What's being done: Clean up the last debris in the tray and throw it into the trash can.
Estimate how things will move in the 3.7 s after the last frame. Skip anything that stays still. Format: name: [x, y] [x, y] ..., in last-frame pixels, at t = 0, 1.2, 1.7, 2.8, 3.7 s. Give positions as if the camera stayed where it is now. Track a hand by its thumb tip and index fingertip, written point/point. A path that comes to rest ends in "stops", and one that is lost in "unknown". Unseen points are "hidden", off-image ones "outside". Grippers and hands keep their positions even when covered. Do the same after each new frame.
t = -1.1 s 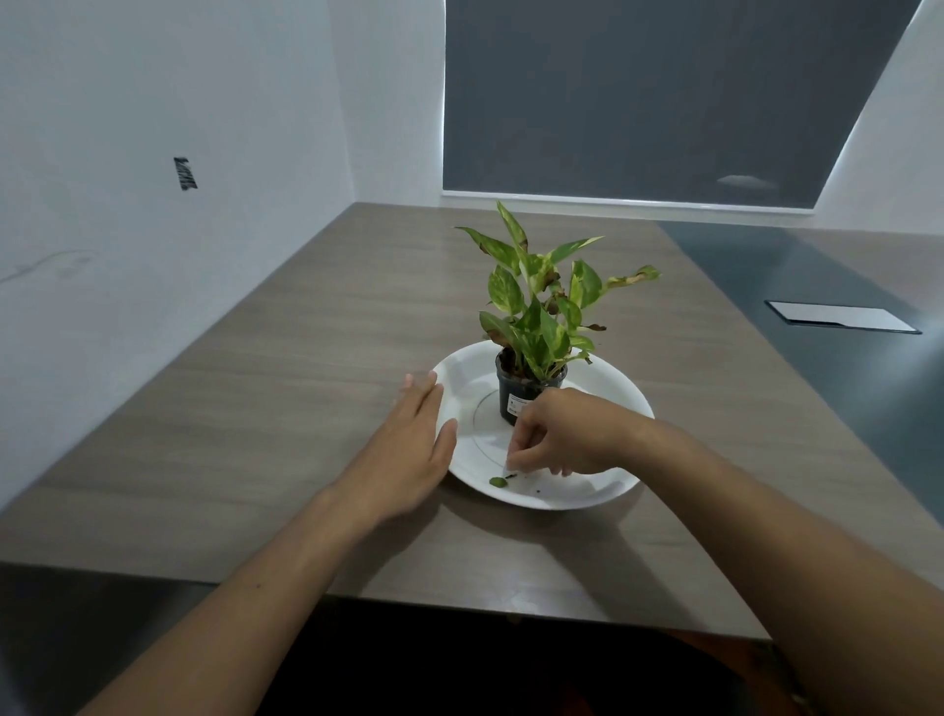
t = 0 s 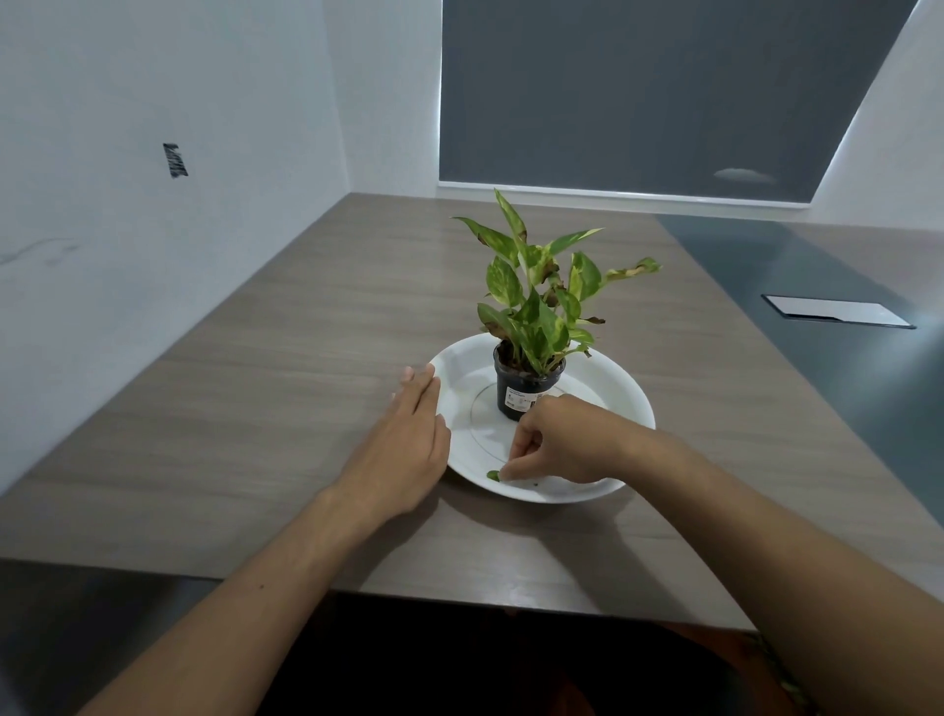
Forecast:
small green leaf scrap: [494, 475] hidden [385, 435] outside hidden
left hand: [437, 414]/[433, 373] [417, 385]/[464, 374] [370, 391]/[417, 365] outside [156, 572]/[224, 553]
right hand: [500, 471]/[518, 469] [468, 403]/[475, 415] [407, 380]/[409, 392] [150, 528]/[150, 488] [299, 474]/[305, 478]

